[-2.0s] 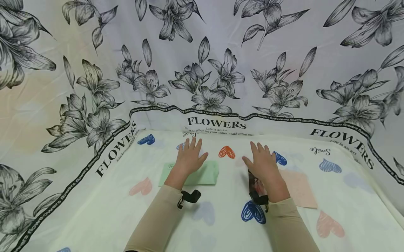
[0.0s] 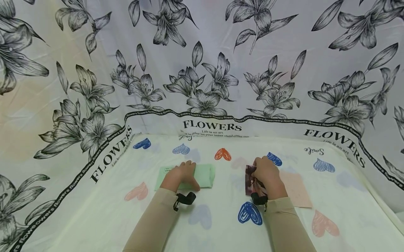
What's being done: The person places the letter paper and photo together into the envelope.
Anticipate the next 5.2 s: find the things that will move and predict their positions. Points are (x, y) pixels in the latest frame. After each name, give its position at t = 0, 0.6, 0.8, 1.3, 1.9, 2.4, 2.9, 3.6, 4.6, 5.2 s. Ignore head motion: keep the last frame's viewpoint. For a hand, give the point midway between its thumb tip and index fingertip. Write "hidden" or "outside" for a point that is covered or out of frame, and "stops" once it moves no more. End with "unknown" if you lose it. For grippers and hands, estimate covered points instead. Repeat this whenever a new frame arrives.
light green envelope: (188, 176) (189, 174) (189, 174) (192, 169) (195, 170) stops
dark purple photo: (254, 183) (246, 170) (246, 169) (240, 163) (238, 163) (237, 164) (236, 165) (235, 168) (232, 168) (232, 168)
left hand: (192, 177) (191, 176) (193, 174) (196, 169) (200, 169) stops
right hand: (250, 172) (258, 163) (257, 163) (252, 162) (249, 163) (248, 164) (247, 165) (245, 166) stops

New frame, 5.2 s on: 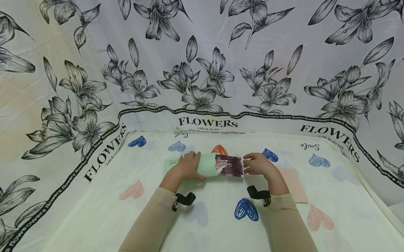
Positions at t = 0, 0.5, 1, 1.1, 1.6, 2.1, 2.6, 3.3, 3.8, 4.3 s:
right hand: (240, 160) (237, 159) (239, 163) (238, 164) (237, 163) (236, 166) (236, 165) (234, 166) (235, 164) (230, 167)

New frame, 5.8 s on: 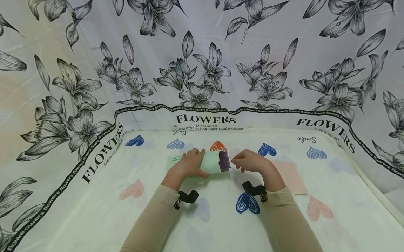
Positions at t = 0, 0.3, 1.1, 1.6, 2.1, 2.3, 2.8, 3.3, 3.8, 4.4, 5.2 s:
right hand: (228, 164) (225, 166) (222, 167) (225, 164) (220, 167) (223, 165) (221, 165) (219, 169) (227, 163) (243, 160) (256, 160)

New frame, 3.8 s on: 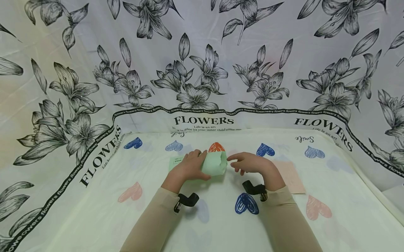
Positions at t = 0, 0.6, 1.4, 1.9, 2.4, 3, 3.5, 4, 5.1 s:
right hand: (225, 164) (241, 161) (254, 160) (268, 161) (282, 164) (282, 165) (282, 167) (282, 168) unknown

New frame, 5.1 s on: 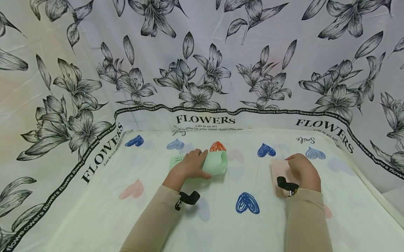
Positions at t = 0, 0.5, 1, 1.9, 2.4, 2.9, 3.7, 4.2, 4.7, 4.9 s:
pink letter paper: hidden (284, 171) (277, 168) (268, 166) (264, 158) (259, 155) (249, 154) (244, 153) (242, 155) (241, 156)

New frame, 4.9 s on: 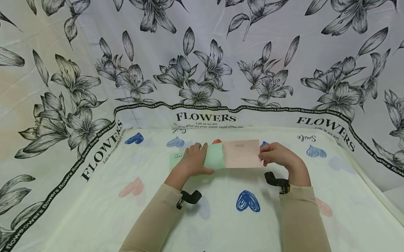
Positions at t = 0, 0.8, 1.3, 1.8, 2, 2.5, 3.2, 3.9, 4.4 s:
pink letter paper: (242, 154) (242, 156) (242, 156) (241, 155) (240, 156) (239, 156) (237, 156) (234, 155) (233, 155)

